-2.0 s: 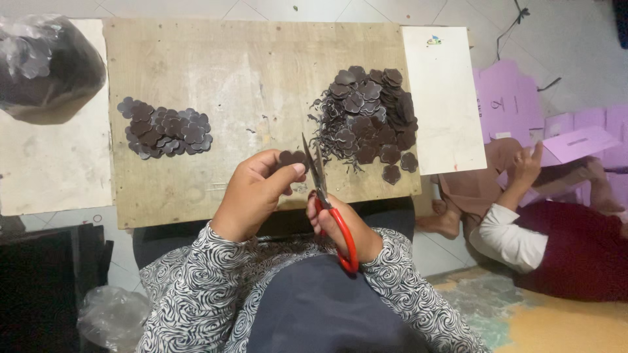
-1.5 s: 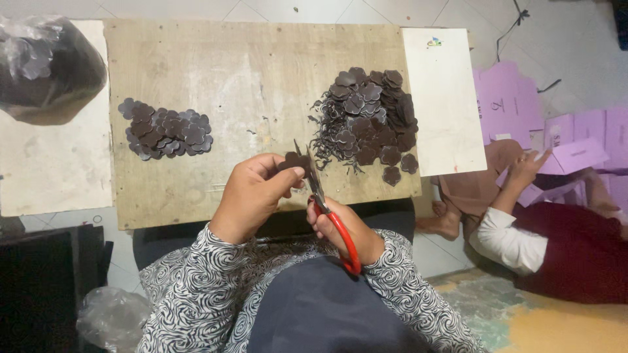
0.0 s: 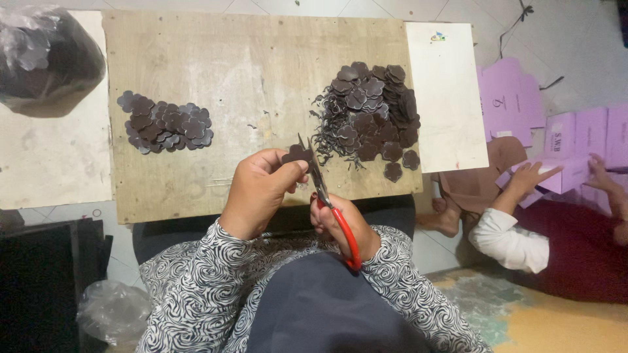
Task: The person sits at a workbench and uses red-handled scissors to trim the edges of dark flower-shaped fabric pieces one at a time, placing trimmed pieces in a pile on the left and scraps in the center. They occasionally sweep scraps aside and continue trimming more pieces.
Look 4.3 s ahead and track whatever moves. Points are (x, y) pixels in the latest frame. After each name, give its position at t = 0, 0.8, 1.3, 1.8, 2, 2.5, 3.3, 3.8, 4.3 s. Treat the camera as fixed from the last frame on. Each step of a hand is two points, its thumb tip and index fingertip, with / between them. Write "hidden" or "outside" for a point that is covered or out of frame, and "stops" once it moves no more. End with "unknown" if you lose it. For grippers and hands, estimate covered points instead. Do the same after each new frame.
dark flower-shaped fabric piece: (297, 159) (298, 159) (300, 159) (298, 159) (297, 159) (304, 162) (306, 165) (305, 168) (308, 170)
right hand: (325, 209)/(319, 222) (321, 215)/(313, 224) (323, 212)/(318, 223) (322, 211)/(317, 222) (320, 210)/(317, 224) (322, 211)/(314, 221) (320, 214)/(309, 220) stops

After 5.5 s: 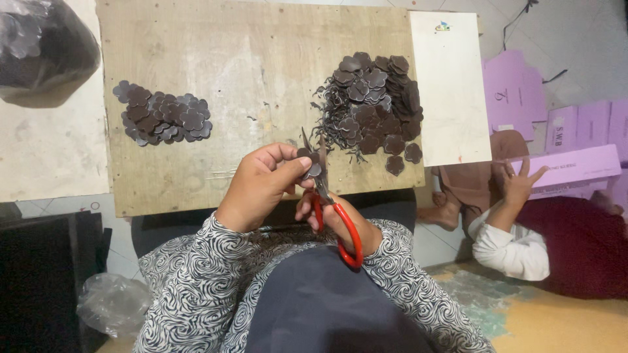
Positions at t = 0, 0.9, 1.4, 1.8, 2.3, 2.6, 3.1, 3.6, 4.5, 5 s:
dark flower-shaped fabric piece: (309, 163) (309, 164) (312, 162) (312, 162) (308, 162) (304, 161) (300, 159) (293, 156) (291, 166) (290, 167)
left hand: (304, 161)/(306, 162) (306, 165)/(307, 166) (310, 164)/(309, 167) (310, 163)/(311, 164) (305, 160)/(306, 162) (301, 156)/(302, 160) (296, 155)/(297, 158) (291, 150)/(292, 155) (290, 161)/(287, 165) (289, 163)/(286, 165)
right hand: (329, 208)/(300, 201) (326, 201)/(315, 213) (325, 197)/(316, 207) (324, 195)/(317, 207) (327, 197)/(322, 212) (321, 197)/(318, 212) (321, 197)/(320, 218) (322, 199)/(321, 218) (319, 209)/(317, 222) (319, 205)/(316, 221)

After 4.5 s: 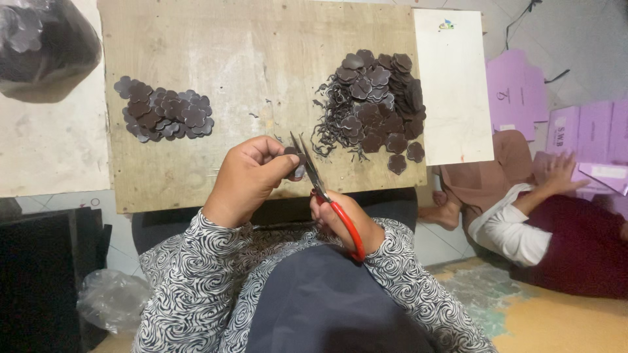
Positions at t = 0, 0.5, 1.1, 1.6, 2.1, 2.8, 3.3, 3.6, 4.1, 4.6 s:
red-handled scissors: (323, 196) (323, 196) (335, 185) (368, 162) (398, 152) (426, 134) (427, 132) (432, 131) (437, 131) hidden
dark flower-shaped fabric piece: (293, 163) (292, 163) (290, 155) (174, 103) hidden hidden hidden hidden hidden hidden
thin dark fabric scraps: hidden hidden (293, 149) (293, 149) (293, 149) (356, 126) (350, 116) hidden hidden hidden
left hand: (293, 158)/(290, 162) (292, 160)/(289, 162) (285, 155)/(293, 152) (199, 109)/(149, 97) (309, 171)/(260, 122) (376, 120)/(361, 84) (369, 127)/(358, 99) (373, 122)/(361, 94) (374, 120)/(361, 92) (373, 120)/(367, 90)
right hand: (322, 206)/(319, 220) (321, 202)/(318, 219) (335, 191)/(330, 208) (370, 160)/(356, 178) (404, 145)/(385, 167) (424, 128)/(406, 143) (415, 124)/(401, 139) (421, 120)/(407, 135) (422, 119)/(410, 136) unknown

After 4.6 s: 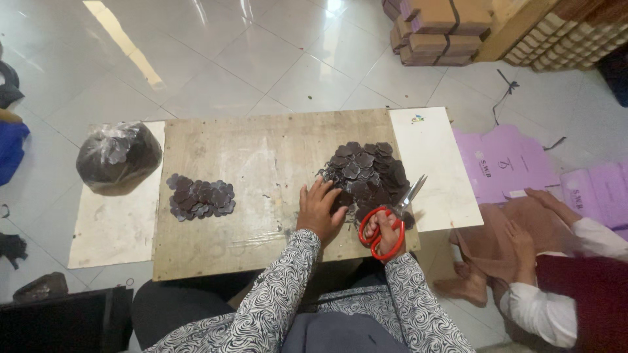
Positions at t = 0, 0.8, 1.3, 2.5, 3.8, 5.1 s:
red-handled scissors: hidden hidden hidden (383, 191) (324, 231) (324, 233)
dark flower-shaped fabric piece: hidden (334, 198) (331, 199) (317, 206) (294, 181) (305, 190)
left hand: (344, 211)/(337, 190) (329, 199)/(329, 191) (327, 201)/(325, 196) (300, 209)/(296, 203) (286, 189)/(283, 184) (302, 200)/(296, 201)

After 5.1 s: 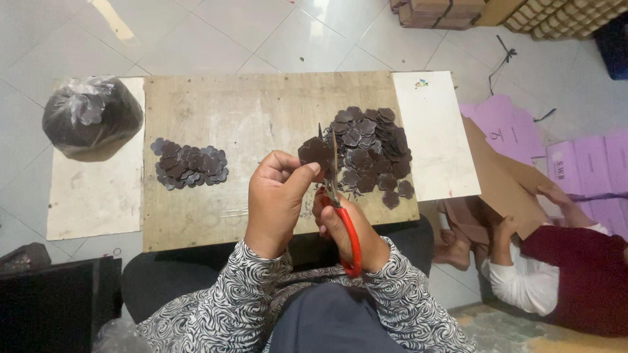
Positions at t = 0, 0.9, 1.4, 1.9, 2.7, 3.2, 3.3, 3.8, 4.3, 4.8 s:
dark flower-shaped fabric piece: (315, 156) (314, 157) (314, 157) (319, 160) (323, 175) (324, 175) (323, 175) (325, 173) (319, 174) (312, 171)
left hand: (311, 166)/(304, 167) (309, 164)/(301, 165) (309, 165)/(301, 164) (314, 170)/(303, 171) (323, 178)/(323, 180) (323, 173)/(324, 173) (324, 171)/(325, 173) (328, 171)/(329, 173) (317, 171)/(320, 170) (313, 168)/(316, 167)
right hand: (327, 210)/(316, 214) (336, 212)/(332, 223) (335, 210)/(327, 222) (337, 213)/(327, 223) (343, 218)/(316, 221) (347, 219)/(319, 221) (346, 216)/(325, 225) (342, 209)/(321, 212) (336, 211)/(329, 223) (335, 211)/(330, 224)

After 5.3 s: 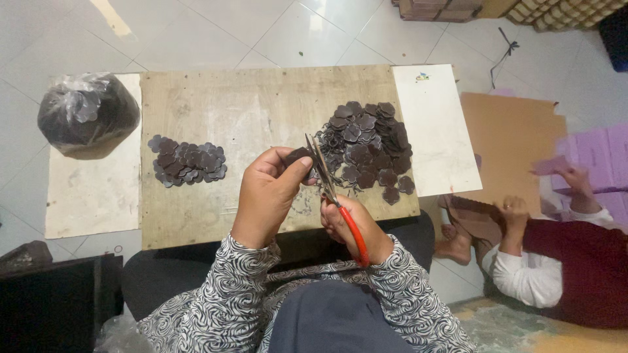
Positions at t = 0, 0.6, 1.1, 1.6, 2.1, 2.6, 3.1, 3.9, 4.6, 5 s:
left hand: (307, 162)/(309, 160) (312, 163)/(312, 162) (309, 162)/(307, 152) (314, 161)/(313, 163) (311, 167)/(311, 174) (312, 168)/(310, 175) (310, 164)/(313, 171) (309, 172)/(305, 173) stops

